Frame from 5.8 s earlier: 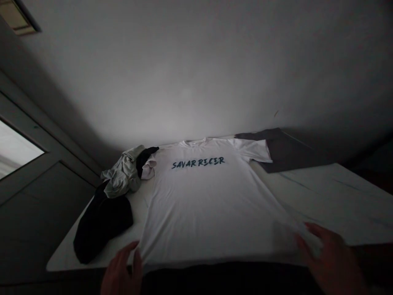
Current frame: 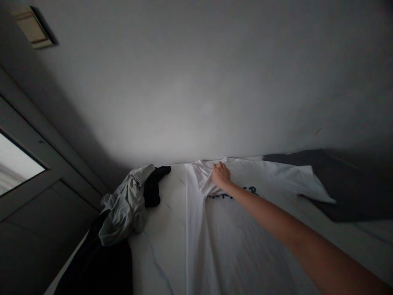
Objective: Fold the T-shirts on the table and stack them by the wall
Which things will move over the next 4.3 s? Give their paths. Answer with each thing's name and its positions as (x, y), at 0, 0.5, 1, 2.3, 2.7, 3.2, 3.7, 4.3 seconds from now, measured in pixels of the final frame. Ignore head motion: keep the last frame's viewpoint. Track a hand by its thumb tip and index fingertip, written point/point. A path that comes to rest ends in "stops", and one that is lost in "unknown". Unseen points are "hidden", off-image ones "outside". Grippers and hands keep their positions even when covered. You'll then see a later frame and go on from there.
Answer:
white T-shirt with dark lettering: (236, 236) (227, 223) (226, 216) (235, 231) (234, 232) (235, 229) stops
right hand: (213, 172)/(212, 169) (192, 166)/(196, 166) (194, 166)/(198, 166) (222, 190)/(225, 187) (221, 190)/(223, 187) (223, 196)/(223, 195) (211, 172)/(210, 167) (219, 170)/(218, 166)

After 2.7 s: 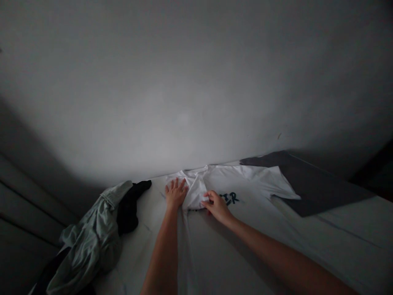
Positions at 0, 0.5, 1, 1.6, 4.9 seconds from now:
left hand: (187, 187)/(184, 179) (188, 187)/(184, 179) (187, 187)/(183, 178) (189, 187)/(183, 178) (290, 188)/(291, 187)
right hand: (203, 202)/(205, 198) (206, 207)/(206, 206) (193, 183)/(192, 178) (201, 180)/(200, 175) unknown

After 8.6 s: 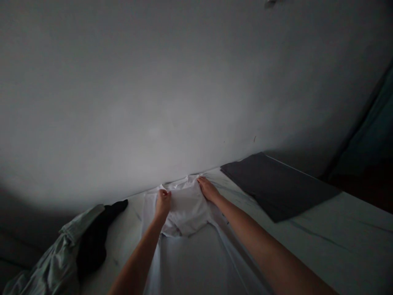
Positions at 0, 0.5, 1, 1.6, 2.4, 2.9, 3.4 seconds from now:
white T-shirt with dark lettering: (193, 256) (192, 256) (197, 268) (200, 279) (199, 261) (204, 275) outside
right hand: (200, 184)/(196, 179) (195, 187)/(196, 179) (200, 199)/(196, 191) (198, 212)/(197, 198) (202, 207)/(202, 193) (230, 273)/(222, 236) unknown

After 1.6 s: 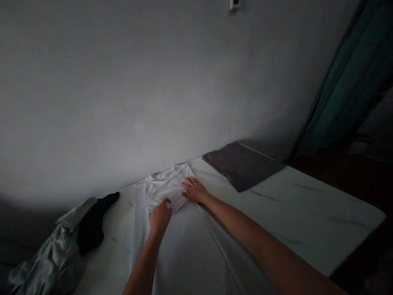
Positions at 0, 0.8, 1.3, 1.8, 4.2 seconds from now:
white T-shirt with dark lettering: (183, 239) (183, 229) (186, 235) (190, 252) (190, 253)
left hand: (169, 208)/(170, 203) (190, 173)/(192, 169) (194, 173)/(194, 167) (206, 206)/(210, 202) (205, 192)/(202, 182)
right hand: (182, 193)/(181, 183) (185, 189)/(185, 179) (202, 228)/(198, 206) unknown

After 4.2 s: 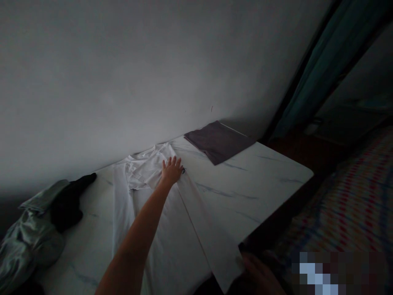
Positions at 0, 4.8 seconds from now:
left hand: (184, 167)/(182, 159) outside
right hand: (244, 256)/(234, 254) (236, 258)/(235, 255)

